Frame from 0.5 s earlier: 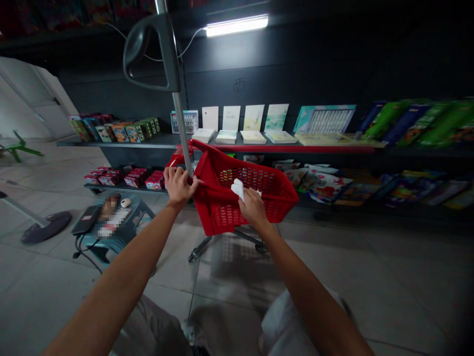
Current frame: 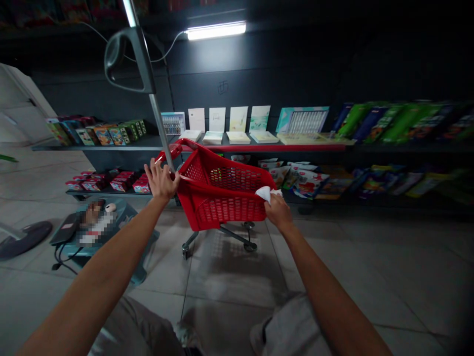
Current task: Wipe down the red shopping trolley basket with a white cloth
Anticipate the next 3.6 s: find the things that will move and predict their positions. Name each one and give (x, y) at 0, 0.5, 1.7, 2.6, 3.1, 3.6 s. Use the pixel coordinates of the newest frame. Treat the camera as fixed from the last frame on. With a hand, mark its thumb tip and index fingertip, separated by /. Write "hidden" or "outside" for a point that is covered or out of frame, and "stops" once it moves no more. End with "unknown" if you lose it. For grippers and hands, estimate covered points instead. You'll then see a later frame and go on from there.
red shopping trolley: (218, 192) (210, 190) (204, 193) (209, 190) stops
white cloth: (266, 194) (249, 202) (249, 224) (275, 202) (264, 215) (261, 197)
left hand: (178, 173)/(172, 170) (210, 185)/(187, 192) (205, 197)/(185, 197) (217, 195)/(194, 195) stops
right hand: (265, 202)/(263, 196) (250, 210)/(248, 207) (251, 215)/(248, 217) (272, 208)/(270, 207) (260, 212)/(261, 210) (259, 207)/(258, 194)

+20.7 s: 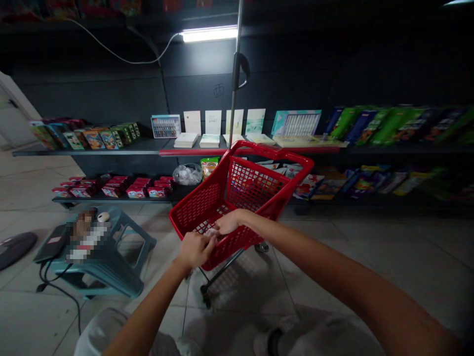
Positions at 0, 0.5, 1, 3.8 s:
red shopping trolley: (233, 208) (241, 208) (247, 203) (246, 198)
white cloth: hidden hidden (218, 221) (274, 207)
left hand: (217, 239)/(210, 253) (215, 230)/(206, 243) (212, 224)/(207, 233) (210, 217)/(213, 219)

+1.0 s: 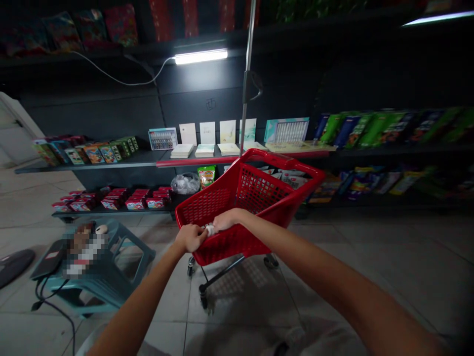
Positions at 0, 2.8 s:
white cloth: (210, 229) (265, 212)
left hand: (205, 232)/(201, 242) (204, 225)/(207, 228)
right hand: (217, 231)/(219, 230) (251, 219)/(250, 210)

